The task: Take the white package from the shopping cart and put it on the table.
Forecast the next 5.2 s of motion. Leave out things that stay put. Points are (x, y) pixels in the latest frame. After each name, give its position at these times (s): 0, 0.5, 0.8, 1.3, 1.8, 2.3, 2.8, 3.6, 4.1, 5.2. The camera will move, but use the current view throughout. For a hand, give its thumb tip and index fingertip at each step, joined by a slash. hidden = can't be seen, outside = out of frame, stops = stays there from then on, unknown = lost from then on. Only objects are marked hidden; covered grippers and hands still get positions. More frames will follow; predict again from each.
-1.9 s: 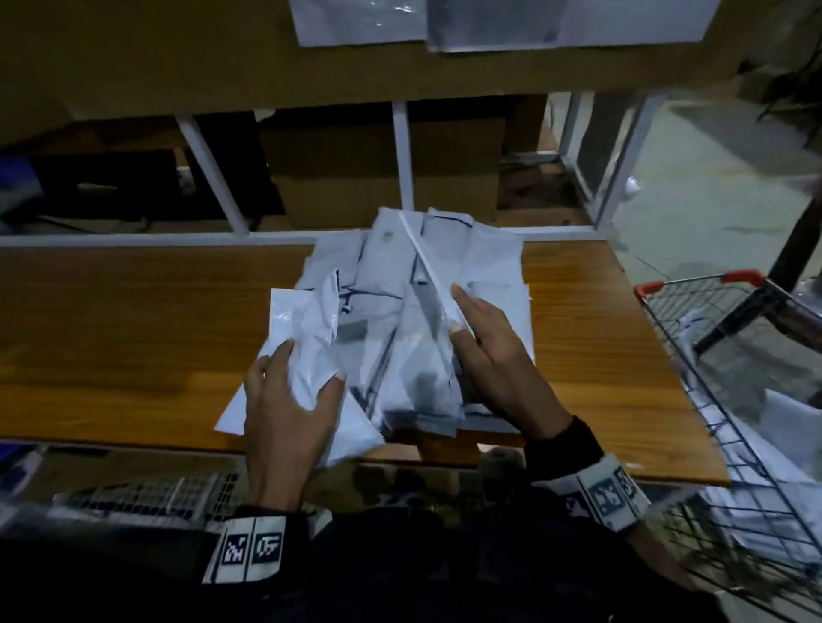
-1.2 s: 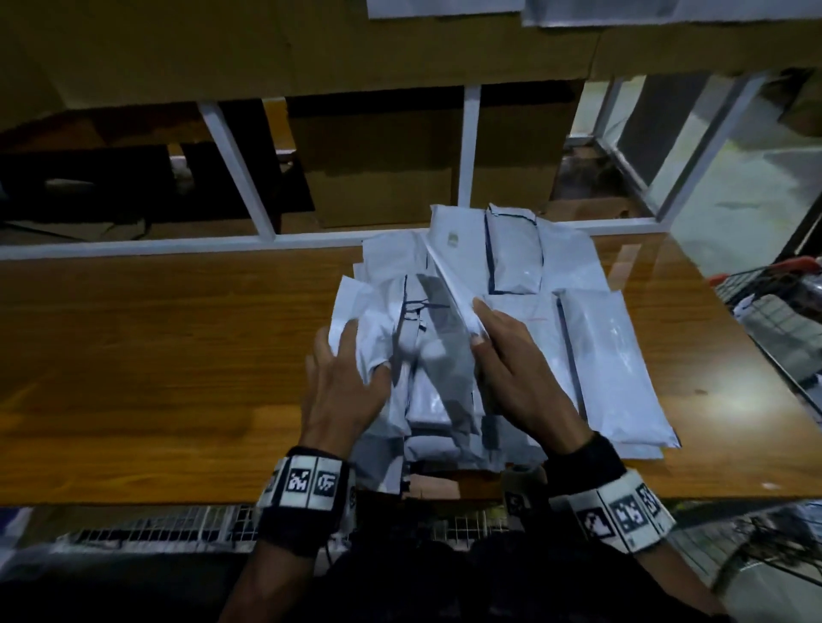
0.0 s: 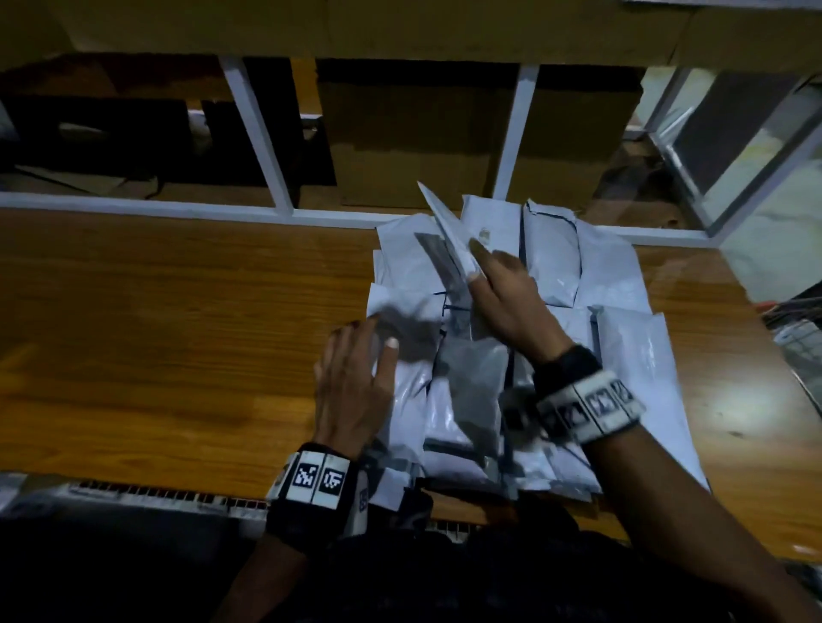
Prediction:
small flat white package: (448, 233) (415, 228) (415, 235) (417, 251) (417, 251) (417, 251) hidden hidden hidden hidden
left hand: (392, 340)/(386, 320) (377, 364)/(374, 354) (368, 372)/(368, 366) (384, 385)/(390, 373) (568, 451)/(574, 439) outside outside outside outside (796, 446)/(791, 441)
right hand: (472, 272)/(469, 246) (388, 263)/(407, 238) (382, 254)/(408, 242) (463, 290)/(466, 259) (741, 505)/(759, 448) outside outside outside outside outside

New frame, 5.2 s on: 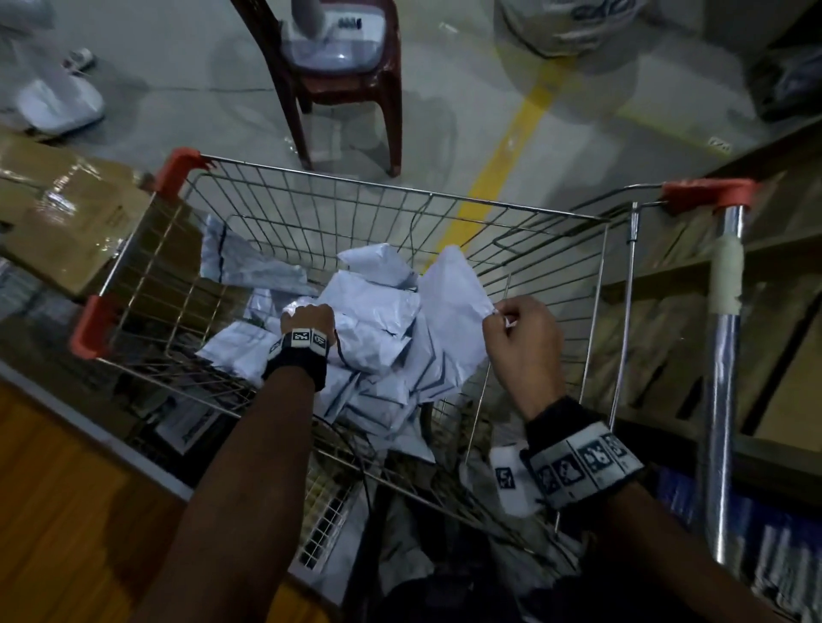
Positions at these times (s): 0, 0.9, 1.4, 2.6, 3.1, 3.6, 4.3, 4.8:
glossy white package with black stripe: (360, 340) (379, 294) (362, 311) (351, 256) (284, 337) outside outside outside
flat white package: (456, 304) (447, 331) (446, 330) (458, 302) (540, 298) (353, 608) outside outside
left hand: (328, 331)/(325, 325) (354, 258)/(353, 248) (387, 331)/(350, 295) (390, 295)/(335, 223) (357, 423)/(216, 311) outside unknown
right hand: (495, 315)/(495, 313) (449, 395)/(454, 365) (440, 373)/(452, 365) (444, 344)/(467, 301) (497, 422)/(576, 319) outside outside outside

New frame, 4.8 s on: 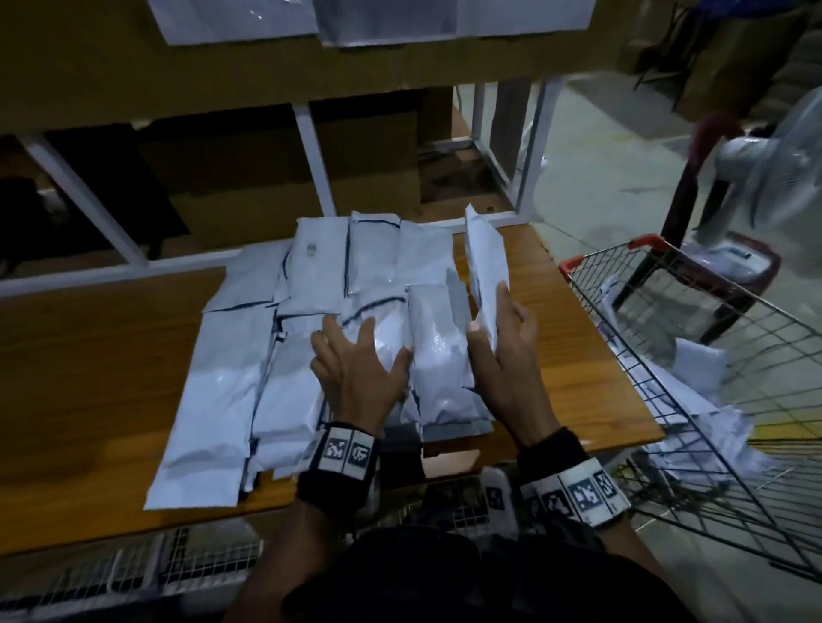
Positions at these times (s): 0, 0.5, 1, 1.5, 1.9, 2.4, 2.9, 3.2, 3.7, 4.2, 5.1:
glossy white package with black stripe: (383, 340) (381, 359) (385, 359) (381, 361) (381, 361) (381, 361) (381, 361) (381, 361) (381, 361) hidden hidden
flat white package: (487, 270) (467, 255) (460, 257) (419, 227) (421, 233) (426, 248) (426, 248) (426, 248) (426, 248) hidden hidden
left hand: (408, 347)/(371, 321) (394, 354)/(377, 324) (400, 339)/(377, 317) (391, 333)/(383, 320) (393, 347)/(391, 344) (405, 356)/(410, 351) (494, 388)/(500, 384) (577, 402)/(585, 400) (793, 439)/(788, 434) (802, 334)/(800, 331) (714, 369)/(705, 358)
right hand: (478, 324)/(505, 282) (463, 301)/(487, 263) (451, 294)/(472, 264) (402, 243)/(423, 225) (399, 261)/(417, 245) (445, 263)/(456, 244) (600, 396)/(626, 361) (731, 441)/(759, 408) outside outside (742, 434)/(747, 440)

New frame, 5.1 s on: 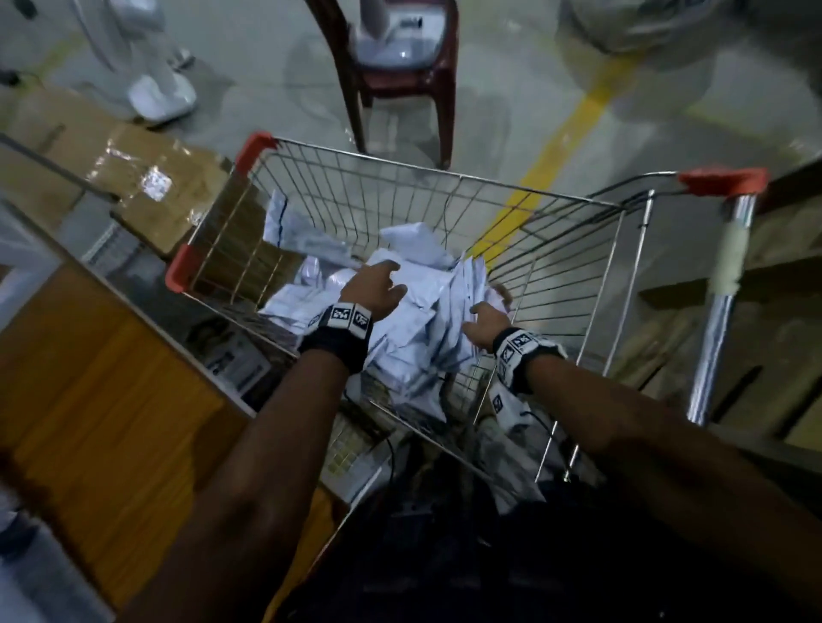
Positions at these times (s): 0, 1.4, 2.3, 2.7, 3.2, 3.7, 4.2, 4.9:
glossy white package: hidden (409, 269) (409, 269) (420, 268) (393, 278) (379, 328) (389, 325) (397, 251)
flat white package with black line: (456, 308) (474, 281) (460, 311) (459, 324) (457, 326) (456, 333) (458, 323) (455, 308)
left hand: (403, 284)/(395, 265) (412, 289)/(411, 268) (413, 312)/(420, 302) (411, 287)/(409, 284) (398, 245)/(389, 244) (384, 285)/(381, 287) (393, 353)/(375, 294) (408, 287)/(382, 221)
right hand: (463, 324)/(475, 314) (493, 323)/(496, 333) (463, 333)/(467, 331) (464, 330)/(464, 320) (479, 339)/(469, 324) (476, 341)/(469, 326) (456, 342)/(470, 325) (422, 354)/(466, 314)

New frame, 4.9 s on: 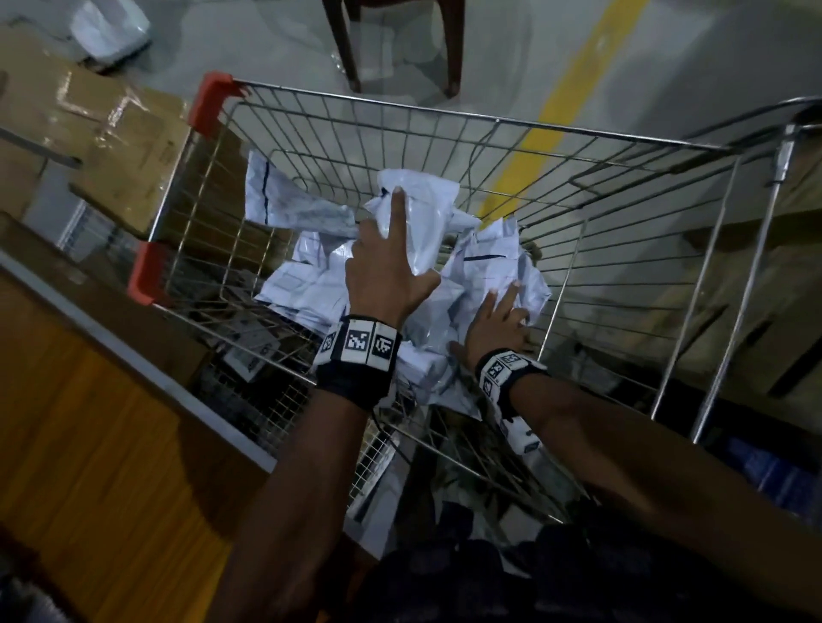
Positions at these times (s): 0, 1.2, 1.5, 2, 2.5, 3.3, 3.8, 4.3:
glossy white package: (417, 231) (397, 209) (318, 270) (124, 618) outside outside outside outside
flat white package with black line: (485, 285) (505, 284) (537, 317) (503, 477) outside outside outside outside
left hand: (433, 275)/(395, 191) (424, 277)/(349, 161) (373, 335)/(236, 215) outside outside outside outside outside
right hand: (449, 340)/(498, 290) (456, 300)/(490, 289) (489, 360)/(533, 271) outside/(481, 509) outside outside outside outside

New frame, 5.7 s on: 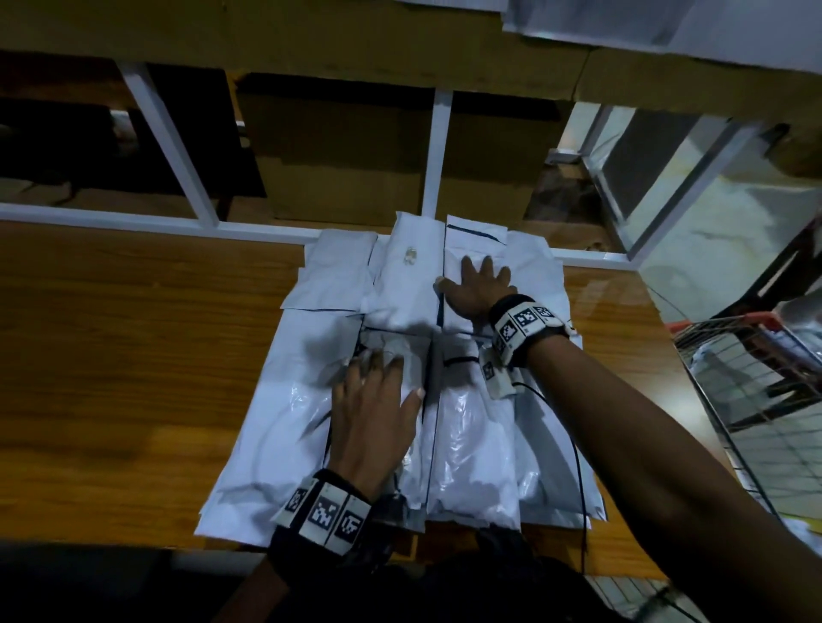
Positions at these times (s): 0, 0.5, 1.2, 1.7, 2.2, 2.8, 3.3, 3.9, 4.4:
thin white package: hidden hidden hidden hidden hidden (796, 547) (796, 547) (787, 539) outside
left hand: (417, 389)/(399, 361) (428, 409)/(431, 402) (672, 587)/(661, 587) outside outside outside (782, 486)/(759, 476) (718, 487)/(700, 474) (717, 488)/(703, 485)
right hand: (438, 281)/(467, 260) (489, 344)/(523, 301) outside outside outside outside (786, 562)/(786, 570) (794, 568)/(790, 576) outside

